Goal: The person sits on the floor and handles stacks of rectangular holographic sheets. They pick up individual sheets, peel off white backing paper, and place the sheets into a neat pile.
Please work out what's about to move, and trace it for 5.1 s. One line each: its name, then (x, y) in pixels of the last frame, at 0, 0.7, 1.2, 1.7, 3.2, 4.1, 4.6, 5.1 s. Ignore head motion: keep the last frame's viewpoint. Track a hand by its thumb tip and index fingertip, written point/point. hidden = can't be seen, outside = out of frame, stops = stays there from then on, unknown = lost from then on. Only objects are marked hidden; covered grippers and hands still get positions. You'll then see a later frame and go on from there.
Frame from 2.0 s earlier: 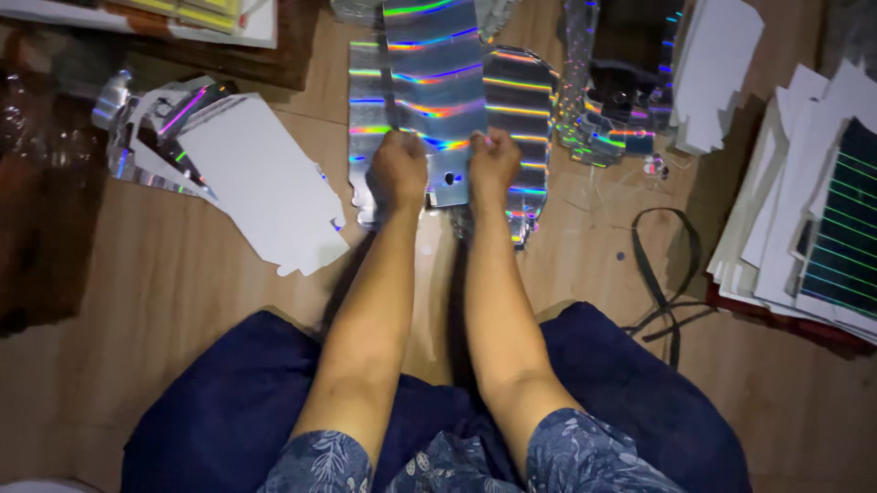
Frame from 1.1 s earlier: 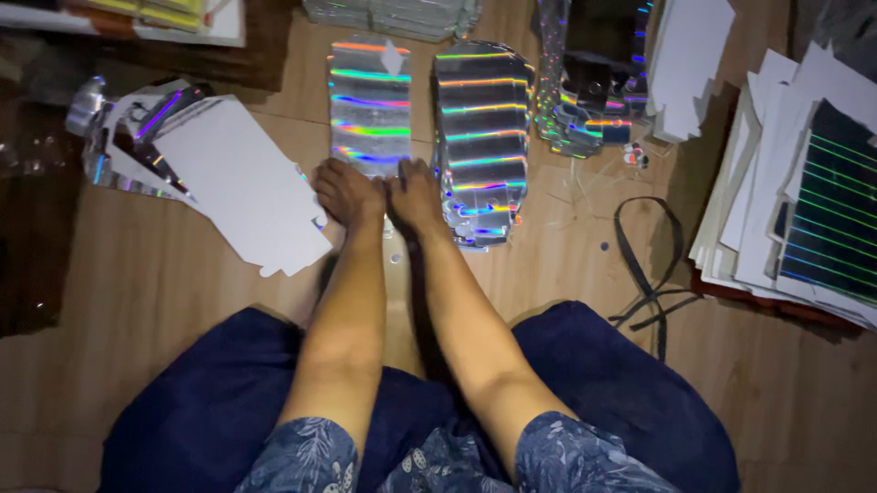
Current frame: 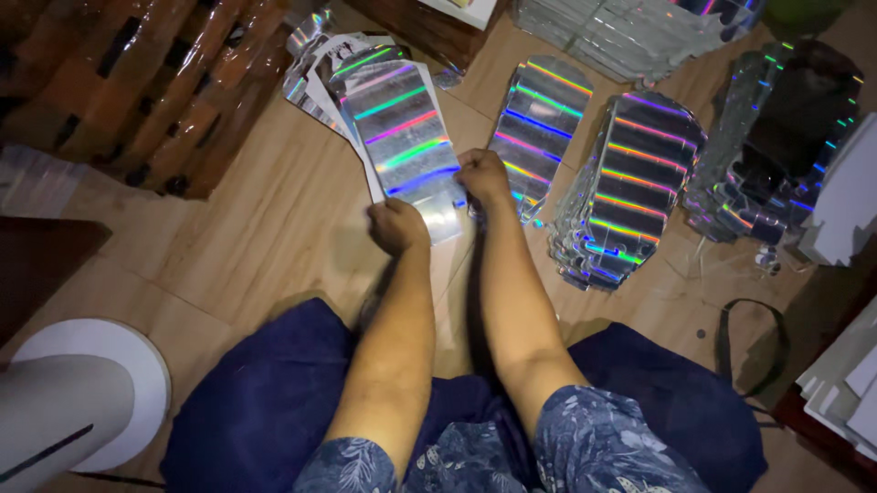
holographic die-cut sheet: (537, 137) (537, 137) (537, 137) (537, 137) (544, 148) (567, 145) (559, 164) (548, 159)
holographic die-cut sheet: hidden hidden hidden hidden hidden (560, 147) (521, 126) (546, 151)
left hand: (387, 197)/(381, 208) (501, 196)/(476, 169) (488, 196)/(468, 170) (477, 199)/(465, 170) (510, 180)/(487, 178) (530, 179)/(522, 169) (488, 157)/(504, 152) (523, 170)/(518, 170)
right hand: (458, 174)/(460, 165) (513, 183)/(574, 184) (497, 197)/(560, 190) (500, 201)/(542, 178) (555, 178)/(553, 178) (563, 174)/(556, 168) (567, 199)/(588, 179) (569, 174)/(567, 176)

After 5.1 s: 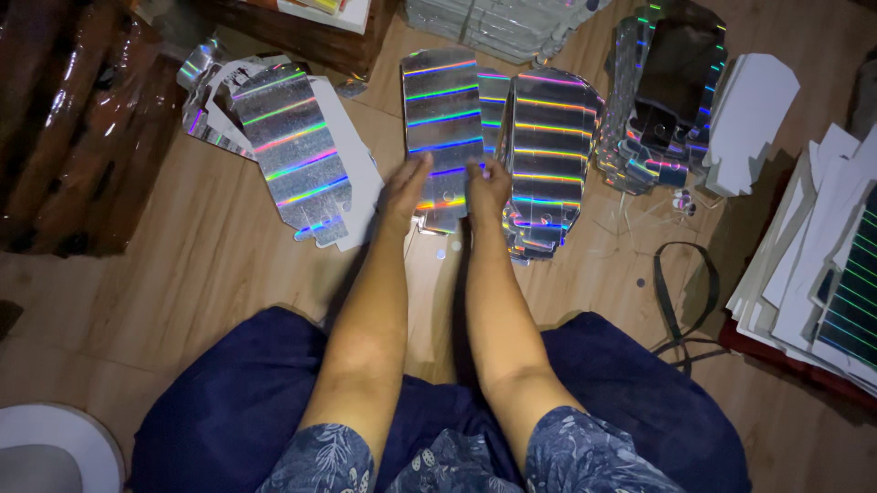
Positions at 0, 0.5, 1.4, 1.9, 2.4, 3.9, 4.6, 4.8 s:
holographic die-cut sheet: (447, 145) (361, 166) (321, 146) (321, 146) hidden hidden hidden hidden
holographic die-cut sheet: (441, 137) (351, 165) (287, 151) (287, 151) hidden hidden hidden hidden
scuffed holographic die-cut sheet: (432, 113) (432, 113) (432, 113) (410, 121) (297, 136) (310, 162) stops
holographic die-cut sheet: hidden hidden hidden (447, 124) (447, 124) (543, 166) stops
left hand: (427, 159)/(426, 162) (348, 188)/(345, 195) (370, 188)/(327, 168) (388, 163)/(379, 161) (305, 185)/(276, 189) (517, 194)/(495, 166) (427, 191)/(388, 176) (424, 182)/(407, 168)
right hand: (474, 158)/(474, 161) (418, 179)/(420, 180) (445, 172)/(486, 158) (452, 165)/(450, 165) (378, 167)/(377, 163) (563, 192)/(578, 193) (444, 184)/(452, 184) (439, 181)/(459, 183)

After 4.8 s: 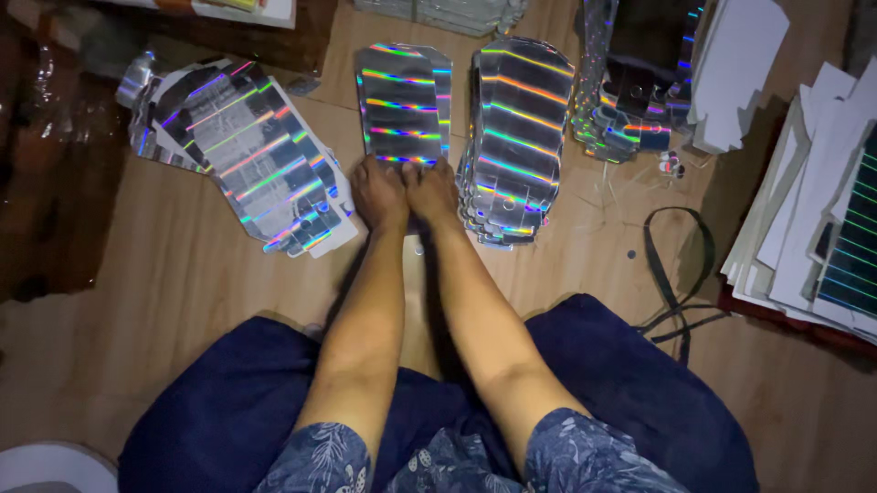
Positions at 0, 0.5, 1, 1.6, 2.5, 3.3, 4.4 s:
holographic die-cut sheet: (401, 130) (489, 101) (529, 132) (529, 132) (529, 132) hidden hidden
holographic die-cut sheet: hidden (392, 133) (392, 133) (407, 101) (464, 101) (494, 96) (516, 131)
left hand: (391, 169)/(372, 157) (450, 148)/(442, 126) (409, 163)/(364, 147) (375, 145)/(368, 134) (431, 139)/(423, 121) (452, 143)/(446, 122) (384, 153)/(374, 142)
right hand: (407, 167)/(430, 166) (511, 142)/(531, 127) (485, 141)/(488, 130) (424, 151)/(452, 130) (476, 149)/(491, 127) (507, 147)/(523, 128) (406, 160)/(442, 144)

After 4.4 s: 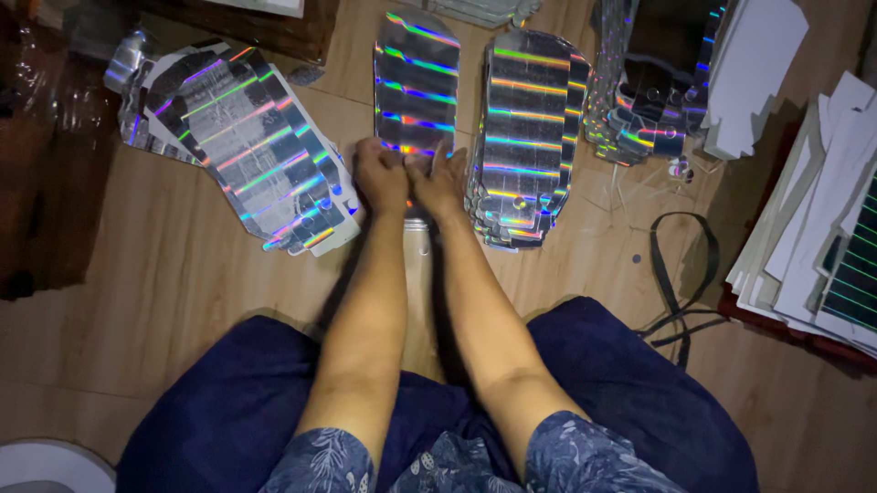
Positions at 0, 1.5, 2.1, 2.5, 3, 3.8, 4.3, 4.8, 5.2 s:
holographic die-cut sheet: (415, 110) (537, 136) (537, 136) hidden hidden hidden hidden hidden hidden
holographic die-cut sheet: hidden (416, 119) (432, 113) (528, 116) (522, 137) hidden hidden hidden hidden
holographic die-cut sheet: hidden hidden hidden (415, 127) (415, 127) (497, 99) (541, 139) stops
holographic die-cut sheet: hidden hidden hidden hidden hidden (418, 128) (418, 128) (418, 128) (426, 94)
left hand: (388, 149)/(378, 137) (405, 169)/(362, 149) (399, 148)/(383, 133) (475, 151)/(473, 141) (389, 169)/(336, 148) (441, 140)/(437, 131) (404, 166)/(364, 151) (408, 176)/(375, 154) (386, 125)/(381, 126)
right hand: (411, 157)/(449, 141) (427, 171)/(451, 146) (450, 157)/(469, 135) (557, 143)/(574, 129) (433, 152)/(445, 131) (509, 129)/(529, 109) (479, 147)/(490, 128) (426, 174)/(458, 157) (457, 133)/(468, 122)

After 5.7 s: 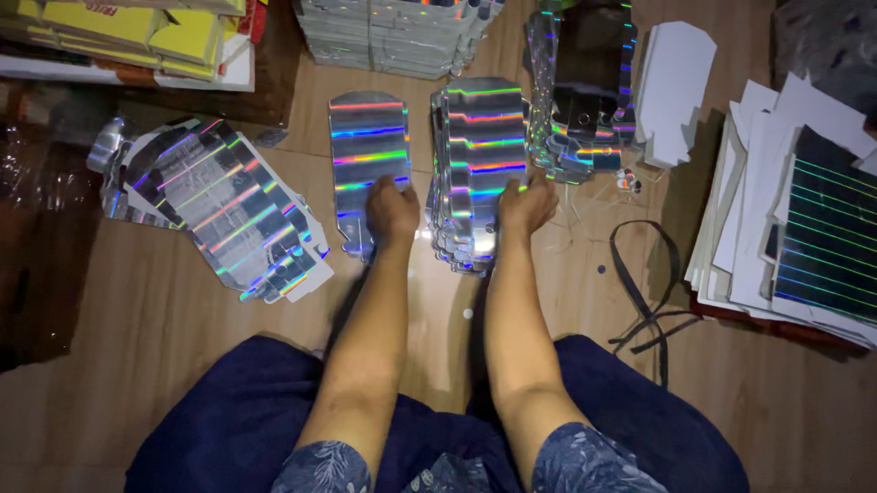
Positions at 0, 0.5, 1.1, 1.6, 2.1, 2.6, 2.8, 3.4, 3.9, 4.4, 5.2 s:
holographic die-cut sheet: (370, 171) (370, 171) (413, 154) (481, 173) (492, 160) (492, 160) (492, 160) hidden hidden hidden hidden
holographic die-cut sheet: hidden hidden hidden (374, 172) (374, 172) (391, 154) (438, 144) (485, 164) (492, 165) (492, 165) hidden
holographic die-cut sheet: hidden hidden hidden hidden hidden hidden (368, 168) (368, 168) (368, 168) (381, 142) (481, 161)
left hand: (408, 187)/(390, 177) (381, 210)/(331, 206) (387, 172)/(378, 167) (438, 196)/(421, 179) (377, 209)/(328, 196) (368, 171)/(358, 170) (410, 165)/(400, 162) (458, 204)/(442, 186) (371, 207)/(331, 200) (359, 182)/(353, 171) (408, 193)/(376, 184)
right hand: (513, 175)/(528, 164) (384, 207)/(402, 194) (435, 172)/(457, 153) (499, 194)/(524, 180) (383, 210)/(395, 189) (411, 178)/(438, 157) (459, 168)/(481, 147) (495, 203)/(523, 192) (397, 200)/(413, 184) (394, 189)/(427, 170) (480, 173)/(500, 162)

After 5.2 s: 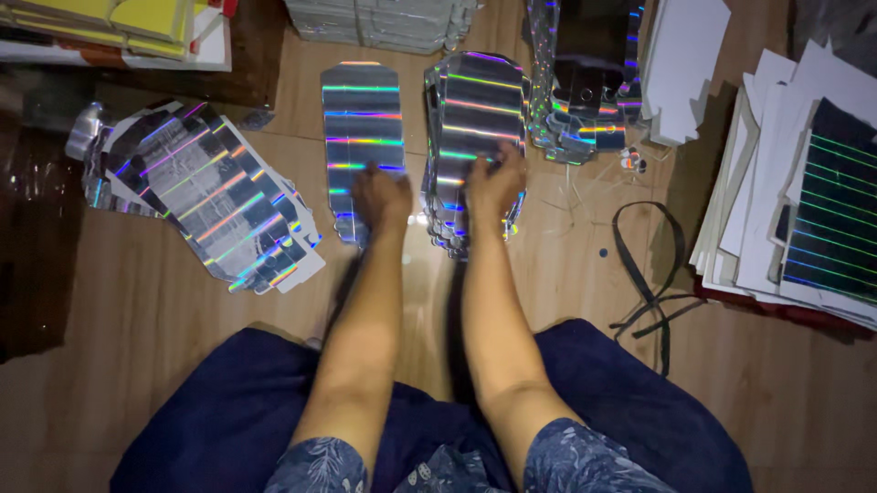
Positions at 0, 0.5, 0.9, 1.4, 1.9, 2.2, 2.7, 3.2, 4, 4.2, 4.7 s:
holographic die-cut sheet: (363, 148) (363, 148) (386, 129) (469, 138) (485, 143) (485, 143) (485, 143) (485, 143) (485, 143) (485, 143) hidden
holographic die-cut sheet: hidden hidden hidden (370, 151) (370, 151) (370, 151) (378, 128) (415, 115) (404, 141) (421, 128) (480, 144)
left hand: (406, 179)/(372, 169) (363, 191)/(332, 182) (358, 154)/(354, 151) (451, 176)/(441, 170) (375, 178)/(332, 166) (372, 197)/(333, 190) (345, 155)/(347, 155) (378, 146)/(371, 159) (354, 171)/(354, 173) (351, 182)/(322, 167) (346, 168)/(338, 154)
right hand: (480, 157)/(501, 145) (384, 193)/(400, 176) (406, 159)/(436, 140) (505, 165)/(525, 166) (428, 164)/(431, 154) (381, 199)/(394, 188) (395, 163)/(429, 146) (435, 163)/(454, 147) (431, 156)/(435, 144) (452, 152)/(452, 141) (499, 160)/(517, 149)

